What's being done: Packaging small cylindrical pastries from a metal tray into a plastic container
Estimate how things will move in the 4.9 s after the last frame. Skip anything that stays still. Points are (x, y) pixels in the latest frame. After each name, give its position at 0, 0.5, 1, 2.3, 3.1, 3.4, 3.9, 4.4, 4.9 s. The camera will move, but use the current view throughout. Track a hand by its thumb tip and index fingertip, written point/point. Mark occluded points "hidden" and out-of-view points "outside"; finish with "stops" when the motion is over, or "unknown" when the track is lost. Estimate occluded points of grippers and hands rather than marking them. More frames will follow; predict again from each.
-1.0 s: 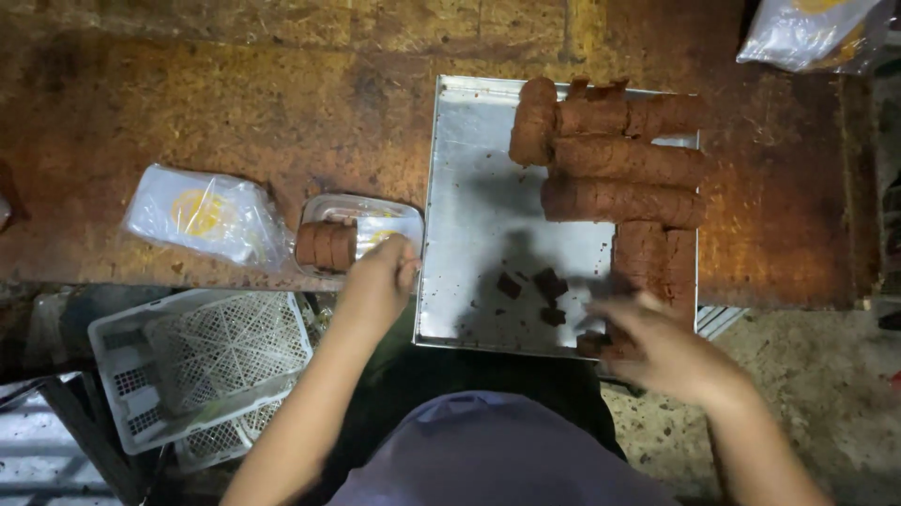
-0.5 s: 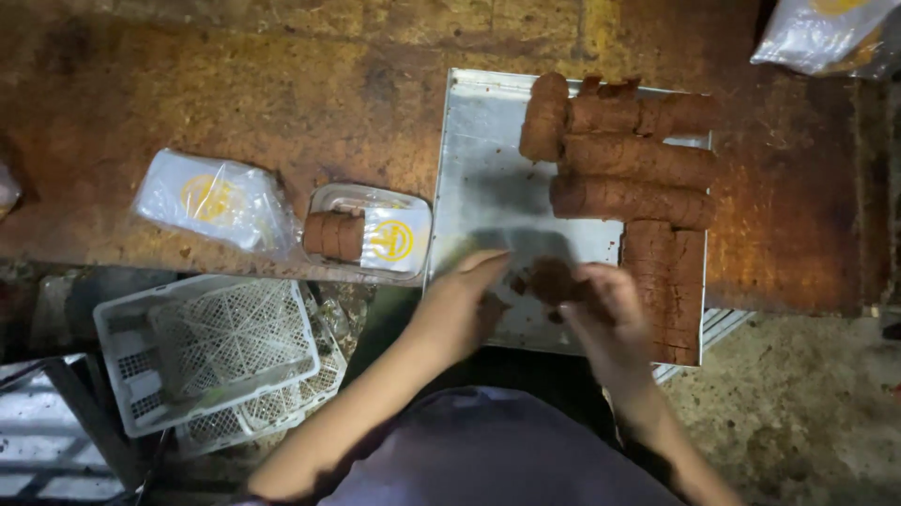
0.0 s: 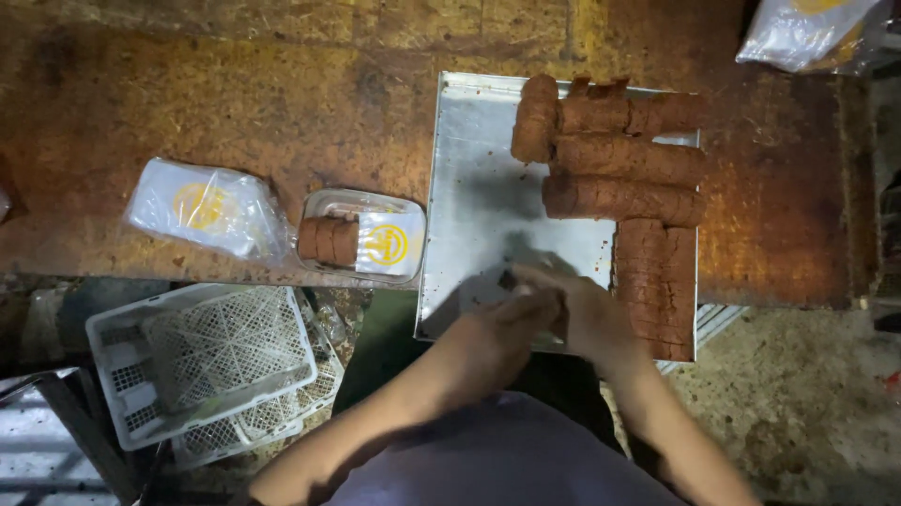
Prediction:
round brown pastry slice: hidden hidden hidden hidden (605, 250) (547, 239) (495, 253) (546, 282) hidden
clear plastic wrapper with yellow logo: hidden hidden hidden hidden (391, 235) (404, 243) (468, 240) (489, 253) (577, 230)
left hand: (520, 307)/(544, 293) (427, 255)/(418, 250) (470, 284)/(487, 247) (479, 276)/(500, 245) (426, 260)/(421, 262) (448, 275)/(464, 254) (494, 299)/(517, 266) (500, 339)/(531, 301) (425, 267)/(435, 254)
right hand: (534, 292)/(521, 253) (596, 255)/(631, 221) (502, 272)/(518, 269) (544, 264)/(561, 239) (611, 260)/(598, 221) (544, 257)/(565, 231) (507, 291)/(510, 237) (539, 290)/(552, 263) (592, 261)/(585, 234)

